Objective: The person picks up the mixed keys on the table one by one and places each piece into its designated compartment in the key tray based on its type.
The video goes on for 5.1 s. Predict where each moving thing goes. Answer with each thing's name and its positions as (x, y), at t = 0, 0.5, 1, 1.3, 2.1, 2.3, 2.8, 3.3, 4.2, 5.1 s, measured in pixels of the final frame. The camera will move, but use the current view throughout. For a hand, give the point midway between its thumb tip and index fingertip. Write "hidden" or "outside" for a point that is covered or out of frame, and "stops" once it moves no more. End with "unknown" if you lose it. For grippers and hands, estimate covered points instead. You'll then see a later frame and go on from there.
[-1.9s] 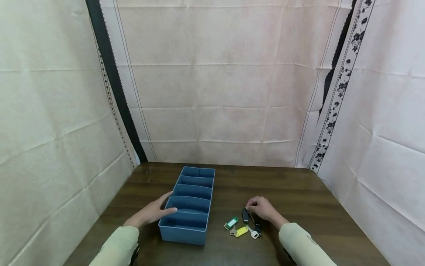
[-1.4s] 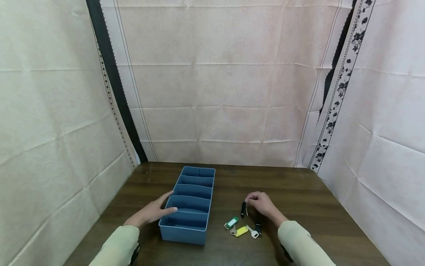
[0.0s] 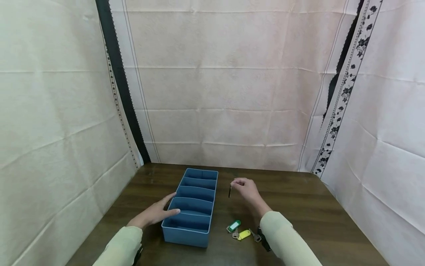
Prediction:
key with black tag: (230, 191) (216, 188) (202, 189) hidden hidden hidden hidden hidden hidden hidden
silver key with black tag: (257, 236) (257, 236) (257, 236) (257, 236) (257, 236) (257, 236) (257, 236) (257, 236) (259, 231) (261, 211)
right hand: (230, 184) (216, 180) (201, 180) (205, 176) (241, 179) (248, 186) (264, 212) (263, 236) (262, 233) (260, 204)

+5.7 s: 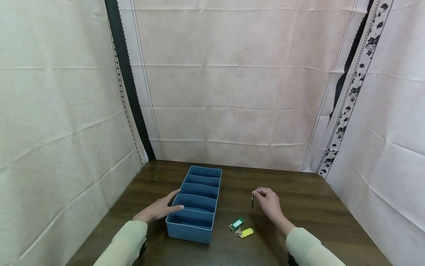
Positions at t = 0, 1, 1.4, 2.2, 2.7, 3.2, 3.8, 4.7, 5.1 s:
silver key with black tag: (252, 202) (232, 189) (224, 186) (207, 186) (195, 192) hidden hidden hidden hidden
right hand: (252, 193) (231, 180) (222, 177) (205, 177) (209, 174) (220, 172) (229, 176) (234, 196) (235, 205)

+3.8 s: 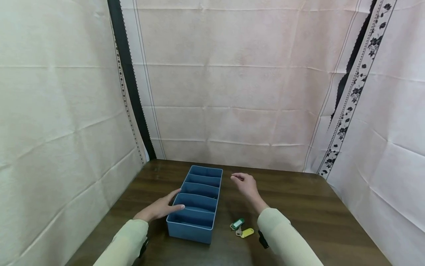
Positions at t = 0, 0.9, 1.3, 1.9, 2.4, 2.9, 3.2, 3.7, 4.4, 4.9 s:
key with green tag: (237, 224) (237, 224) (237, 224) (237, 224) (237, 224) (237, 224) (237, 223) (237, 219) (232, 206) (227, 196)
right hand: (230, 176) (234, 195) (236, 205) (234, 220) (232, 224) (231, 226) (232, 225) (233, 212) (231, 200) (224, 190)

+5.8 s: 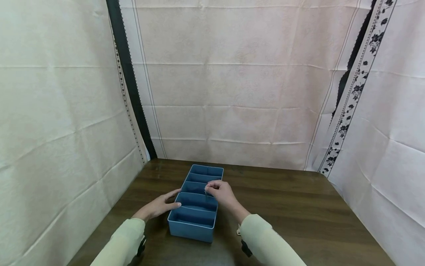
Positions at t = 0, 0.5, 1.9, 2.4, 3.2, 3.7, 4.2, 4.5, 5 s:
key with green tag: (206, 196) (199, 206) hidden hidden hidden hidden hidden hidden hidden
right hand: (204, 189) (199, 188) (226, 187) (236, 195) (242, 212) (243, 227) (242, 234) (242, 234) (241, 223)

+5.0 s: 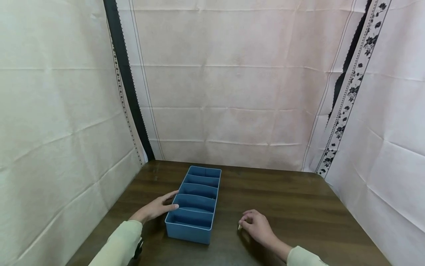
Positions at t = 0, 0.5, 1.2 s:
key with yellow tag: (240, 227) (231, 213) (201, 209)
right hand: (238, 224) (228, 209) (201, 201)

